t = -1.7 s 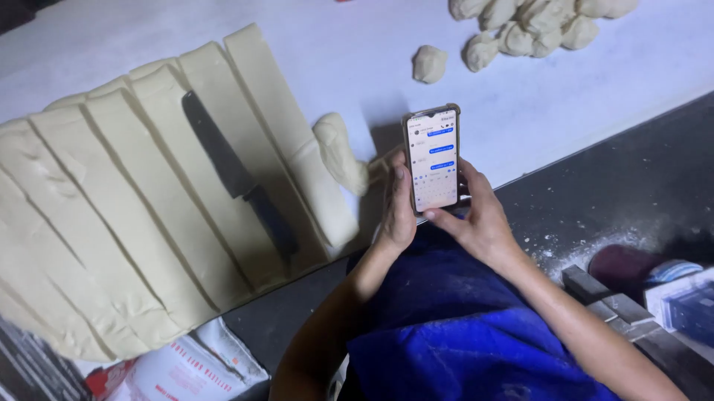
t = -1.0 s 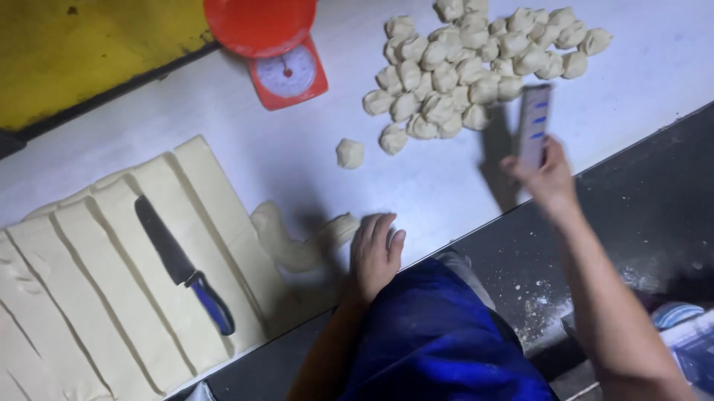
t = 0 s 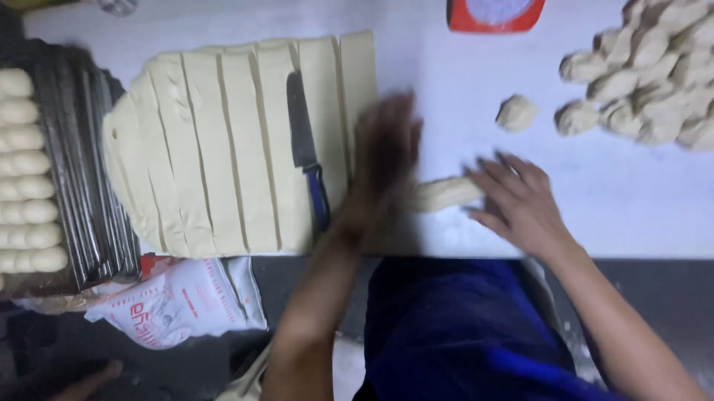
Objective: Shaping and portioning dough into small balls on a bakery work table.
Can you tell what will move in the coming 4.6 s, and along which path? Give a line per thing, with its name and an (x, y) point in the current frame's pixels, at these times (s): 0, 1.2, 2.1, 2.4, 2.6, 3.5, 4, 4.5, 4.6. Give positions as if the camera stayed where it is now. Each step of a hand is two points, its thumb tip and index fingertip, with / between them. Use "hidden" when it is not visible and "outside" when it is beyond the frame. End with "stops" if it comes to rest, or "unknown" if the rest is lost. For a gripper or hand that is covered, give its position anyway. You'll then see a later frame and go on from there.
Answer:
short dough log: (418, 195) (463, 184) (459, 181) (463, 145) (462, 165) (461, 171) (456, 173) (454, 171) (450, 171)
small dough ball: (515, 113) (580, 64) (572, 64) stops
left hand: (426, 127)/(418, 106) (417, 164)/(418, 166) (457, 195)/(456, 163) (457, 130)/(452, 107) (455, 174)/(450, 149) (506, 202)/(504, 160) (499, 195)/(499, 162) (493, 191)/(492, 158) (489, 190)/(489, 159)
right hand: (470, 208)/(473, 165) (571, 118)/(597, 90) (463, 206)/(462, 165) (463, 136)/(460, 118) (463, 178)/(459, 155) (527, 193)/(542, 159) (526, 155)/(511, 159) (521, 148)/(508, 145) (503, 149)/(496, 150)

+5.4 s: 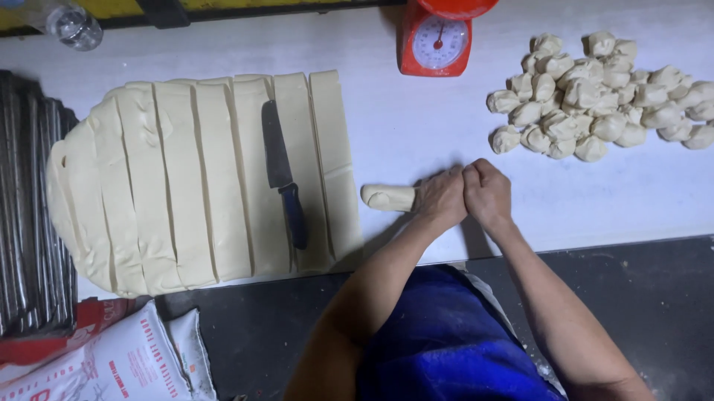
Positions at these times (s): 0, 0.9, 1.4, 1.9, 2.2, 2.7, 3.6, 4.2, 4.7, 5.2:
short dough log: (413, 197) (410, 191) (411, 192) (405, 192) (408, 191) (401, 191) (388, 186) (390, 187) (401, 184) (406, 185)
small dough ball: hidden hidden hidden hidden hidden hidden (504, 93) outside outside outside
left hand: (464, 194)/(461, 180) (479, 177)/(458, 172) (482, 173)/(463, 172) (487, 192)/(460, 156) (440, 210)/(420, 178) (425, 212)/(416, 176) (454, 180)/(425, 157) (449, 180)/(420, 155) (418, 203)/(399, 162) (424, 194)/(405, 174)
right hand: (472, 166)/(467, 173) outside unknown

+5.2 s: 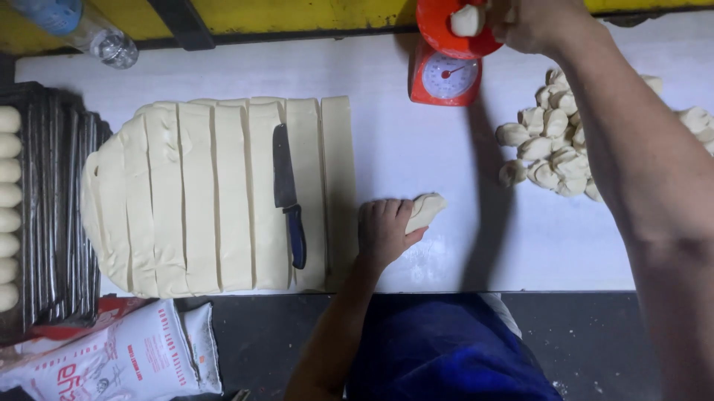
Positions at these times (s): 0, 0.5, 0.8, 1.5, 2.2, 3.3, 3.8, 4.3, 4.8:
small dough ball: (466, 20) (463, 22) (451, 191) (451, 192) (451, 192) (451, 192) (447, 188) (471, 216) (478, 215)
small dough ball: (499, 19) (487, 98) (481, 143) (467, 242) (480, 227) (494, 209) (526, 149) stops
left hand: (425, 228)/(407, 208) (424, 227)/(405, 208) (420, 227)/(402, 204) (462, 249)/(462, 224) (466, 241)/(459, 225) (474, 214)/(477, 241) (429, 233)/(431, 239) (464, 233)/(454, 204) (464, 225)/(459, 213)
right hand: (499, 36)/(496, 17) (487, 34)/(490, 31) (456, 202)/(462, 165) (470, 238)/(466, 210) (472, 215)/(466, 214) (477, 194)/(478, 204) (444, 205)/(434, 177) (463, 203)/(455, 200) (461, 207)/(461, 207)

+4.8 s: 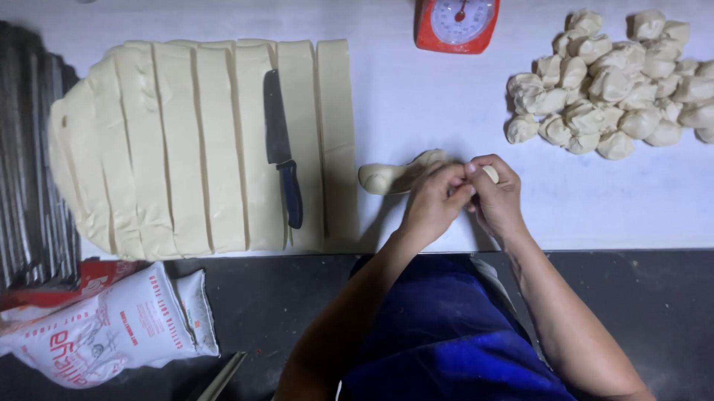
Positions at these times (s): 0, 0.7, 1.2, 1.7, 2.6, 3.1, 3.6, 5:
short dough log: (403, 176) (403, 176) (407, 176) (420, 180) (408, 189) (404, 181) (402, 182) hidden
small dough ball: (485, 176) (531, 129) hidden hidden hidden hidden hidden hidden
small dough ball: hidden hidden hidden hidden hidden (470, 181) (478, 130) (478, 130)
left hand: (471, 186)/(467, 173) (413, 211)/(420, 209) (414, 184)/(413, 172) (437, 199)/(432, 177) (437, 185)/(434, 172) (437, 174)/(429, 145) (409, 201)/(395, 159) (445, 203)/(447, 176)
right hand: (468, 167)/(468, 168) (514, 155)/(543, 121) (446, 184)/(450, 154) (450, 204)/(444, 168) (442, 164)/(438, 170) (461, 201)/(462, 183) (410, 163)/(407, 171) (457, 168)/(453, 176)

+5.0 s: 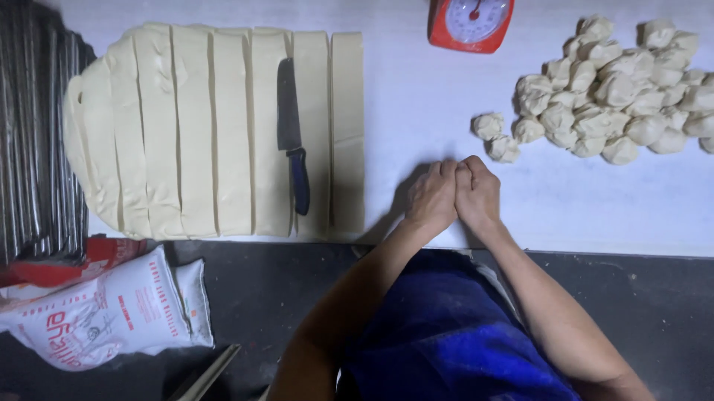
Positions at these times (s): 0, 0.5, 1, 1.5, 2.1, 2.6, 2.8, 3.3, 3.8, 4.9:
blue-handled kitchen knife: (291, 139) (291, 139) (291, 139) (291, 139) (291, 139) (291, 139) (291, 139) (283, 132) (172, 113) (195, 135)
long dough strip: (348, 134) (348, 134) (348, 134) (348, 134) (348, 134) (348, 134) (348, 134) (354, 134) (375, 127) (461, 163)
small dough ball: hidden (431, 140) (471, 82) (471, 82) (471, 82) hidden hidden hidden hidden hidden
small dough ball: hidden (492, 188) (445, 181) (439, 186) (544, 143) hidden hidden hidden hidden hidden
left hand: (449, 196)/(453, 169) (444, 153)/(433, 137) (437, 191)/(430, 169) (428, 160)/(441, 200) (484, 155)/(492, 142) (574, 73)/(564, 38) (526, 88)/(518, 92) (294, 190)/(279, 184) (186, 104)/(190, 92) (336, 160)/(341, 100)
right hand: (463, 163)/(458, 170) (475, 223)/(485, 204) (447, 162)/(441, 164) (433, 168)/(429, 172) (538, 152)/(537, 140) (575, 113)/(598, 76) (595, 102)/(609, 74) (356, 156)/(352, 148) (312, 45)/(306, 34) (548, 219)/(528, 203)

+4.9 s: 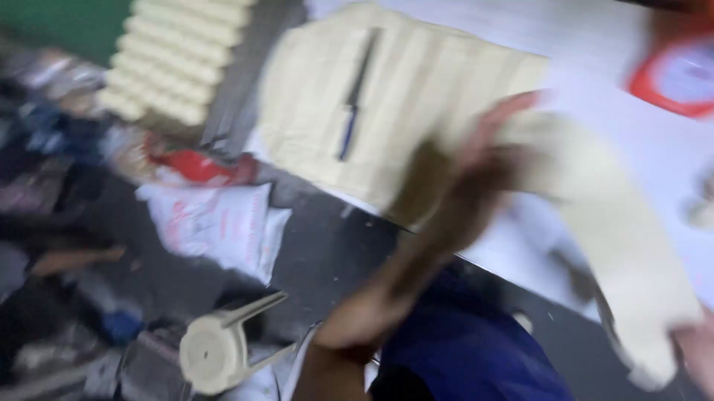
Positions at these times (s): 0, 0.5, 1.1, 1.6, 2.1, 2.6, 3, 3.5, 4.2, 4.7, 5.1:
long dough strip: (608, 217) (616, 282) (610, 250) (601, 243) (518, 215) (503, 219) (512, 207) (525, 231) (525, 247) (516, 248) (502, 241)
left hand: (518, 152)/(534, 104) (582, 240)/(573, 221) (619, 192)/(587, 189) (650, 240)/(614, 239) (586, 269)/(583, 240) (576, 263)/(585, 240) (599, 230)/(619, 206) (534, 257)/(555, 218) (547, 279)/(540, 245) (614, 309)/(624, 283) (598, 299)/(625, 275)
right hand: (695, 321)/(673, 294) (554, 251)/(588, 228) (595, 231)/(615, 225) (667, 296)/(693, 289) (563, 288)/(602, 251) (547, 278)/(597, 255) (602, 236)/(612, 218) (559, 271)/(585, 247) (598, 262)/(615, 244) (640, 317)/(669, 298) (635, 282)/(624, 284)

